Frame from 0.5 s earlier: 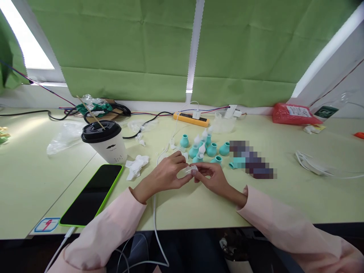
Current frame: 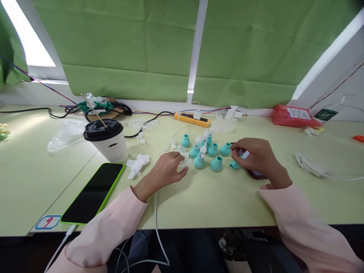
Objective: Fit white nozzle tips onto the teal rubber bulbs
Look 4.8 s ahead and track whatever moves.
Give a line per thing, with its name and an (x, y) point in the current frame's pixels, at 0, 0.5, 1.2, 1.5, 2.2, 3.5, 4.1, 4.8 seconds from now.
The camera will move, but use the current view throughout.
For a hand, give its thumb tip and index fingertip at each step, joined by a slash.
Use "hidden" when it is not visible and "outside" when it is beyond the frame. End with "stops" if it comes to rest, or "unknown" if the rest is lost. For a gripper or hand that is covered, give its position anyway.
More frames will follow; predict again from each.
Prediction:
teal rubber bulb: (234, 165) (223, 167) (201, 170) (205, 169) (206, 169) (204, 174) stops
clear plastic connector: (184, 164) (185, 161) (187, 161) (187, 161) (185, 163) (189, 168) stops
left hand: (186, 167)/(185, 163) (185, 166)/(188, 161) (190, 166)/(195, 156) (187, 165)/(189, 156) (190, 171)/(191, 162) (189, 160)/(178, 179) (189, 164)/(177, 172) (188, 164)/(178, 174)

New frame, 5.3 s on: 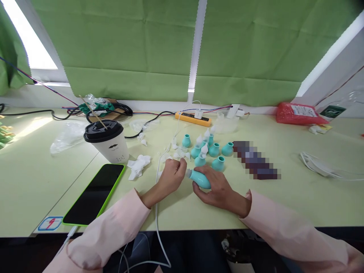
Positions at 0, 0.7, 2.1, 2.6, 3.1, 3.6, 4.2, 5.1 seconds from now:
teal rubber bulb: (201, 180) (202, 179) (177, 160) (197, 179) (202, 185) (203, 184) (206, 180) (204, 182)
clear plastic connector: (188, 173) (189, 177) (175, 145) (199, 165) (199, 172) (200, 172) (200, 172) (196, 175)
white nozzle tip: hidden hidden hidden hidden hidden (190, 161) (194, 166) (190, 170)
left hand: (185, 159)/(176, 172) (185, 163)/(179, 176) (180, 148)/(184, 141) (179, 154)/(185, 150) (170, 159)/(172, 163) (189, 158)/(190, 156) (194, 164)/(194, 162) (190, 173)/(193, 167)
right hand: (197, 182)/(193, 171) (192, 188)/(193, 177) (199, 175)/(201, 162) (197, 177)/(196, 176) (196, 177)/(199, 184) (199, 176)/(198, 184) (198, 176)/(198, 181) (196, 180)/(196, 183)

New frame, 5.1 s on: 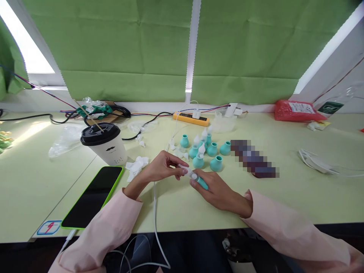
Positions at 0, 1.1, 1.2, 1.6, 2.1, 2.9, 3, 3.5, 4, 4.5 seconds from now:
teal rubber bulb: (202, 183) (201, 195) (200, 192) (228, 172) (230, 158) stops
clear plastic connector: (193, 176) (193, 178) (194, 176) (230, 155) (232, 149) stops
white nozzle tip: (187, 171) (185, 172) (187, 169) (228, 144) (232, 143) (235, 146) stops
left hand: (187, 173)/(190, 168) (188, 175)/(193, 167) (186, 167)/(191, 159) (170, 168)/(168, 168) (163, 173)/(163, 173) (174, 161)/(173, 164) (175, 160)/(174, 161) (179, 163)/(183, 163) (178, 164)/(181, 163) (191, 167)/(189, 164)
right hand: (193, 181)/(194, 183) (193, 181)/(188, 176) (195, 178)/(190, 172) (229, 157)/(227, 150) (231, 150)/(233, 147) (228, 148)/(231, 138) (228, 147)/(233, 133) (209, 164)/(209, 160) (208, 169)/(206, 164) (196, 178)/(196, 163)

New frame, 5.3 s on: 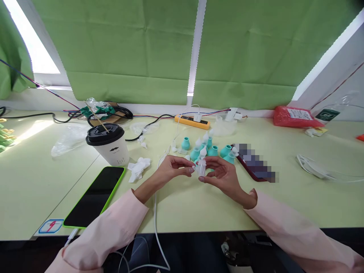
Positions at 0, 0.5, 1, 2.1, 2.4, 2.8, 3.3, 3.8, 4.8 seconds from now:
teal rubber bulb: (217, 167) (217, 167) (217, 167) (217, 167) (217, 167) (217, 167) (215, 172) (213, 171) (209, 176)
clear plastic connector: (201, 168) (201, 167) (201, 168) (203, 170) (201, 174) (196, 165) (193, 166) (191, 163) (193, 172)
left hand: (194, 171)/(197, 168) (195, 171)/(199, 167) (196, 172)/(201, 166) (198, 168)/(204, 167) (197, 176)/(199, 164) (194, 169)/(199, 159) (194, 173)/(194, 162) (191, 165)/(190, 160) (195, 177)/(192, 169)
right hand: (200, 180)/(204, 162) (199, 179)/(204, 163) (199, 177)/(208, 165) (199, 180)/(208, 168) (198, 185)/(203, 168) (215, 163)/(220, 152) (216, 176)/(218, 170) (209, 176)/(205, 168) (199, 180)/(203, 169)

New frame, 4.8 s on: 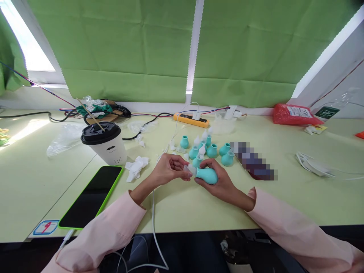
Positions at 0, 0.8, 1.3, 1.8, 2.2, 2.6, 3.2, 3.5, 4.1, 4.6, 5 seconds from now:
teal rubber bulb: (207, 175) (208, 173) (205, 180) (211, 179) (211, 181) (210, 182) (209, 181) (209, 182) (217, 163) stops
clear plastic connector: (191, 171) (196, 170) (197, 177) (195, 172) (196, 171) (194, 177) (195, 175) (206, 172) (220, 153) stops
white nozzle tip: hidden (158, 174) (160, 173) (186, 168) (188, 167) (187, 174) (188, 171) (202, 165) (221, 147) (223, 150) (223, 150)
left hand: (193, 176)/(190, 168) (176, 161)/(177, 156) (162, 175)/(160, 173) (185, 173)/(188, 166) (188, 170)/(190, 167) (186, 177)/(191, 172) (189, 176)/(192, 171) (186, 164)/(188, 157) (164, 162)/(167, 160) (164, 160)/(170, 152) (173, 162)/(174, 157)
right hand: (197, 179)/(201, 168) (200, 175)/(198, 169) (198, 184)/(198, 176) (200, 181)/(199, 171) (201, 182)/(200, 169) (198, 185)/(197, 174) (198, 184)/(194, 175) (206, 177)/(206, 170) (218, 156)/(221, 145) (217, 157)/(222, 140) (220, 155)/(228, 143)

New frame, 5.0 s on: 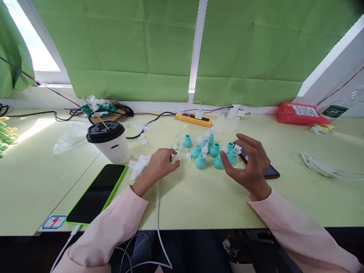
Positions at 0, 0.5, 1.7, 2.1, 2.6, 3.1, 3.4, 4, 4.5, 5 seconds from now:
clear plastic connector: (176, 158) (192, 170) (195, 174) (196, 172) (201, 168) (201, 169) (199, 170) (195, 172) stops
left hand: (176, 161)/(177, 155) (193, 173)/(194, 167) (194, 173)/(197, 170) (194, 171)/(201, 167) (194, 173)/(207, 161) (195, 173)/(204, 165) (196, 165)/(201, 159) (196, 165)/(200, 175) (198, 171)/(203, 168) (201, 173)/(204, 169)
right hand: (224, 154)/(232, 142) (200, 181)/(194, 173) (197, 177)/(194, 173) (197, 174)/(195, 170) (202, 168)/(199, 167) (202, 169)/(198, 167) (200, 173)/(196, 167) (198, 178)/(194, 169) (199, 178)/(195, 168) (200, 178)/(197, 170)

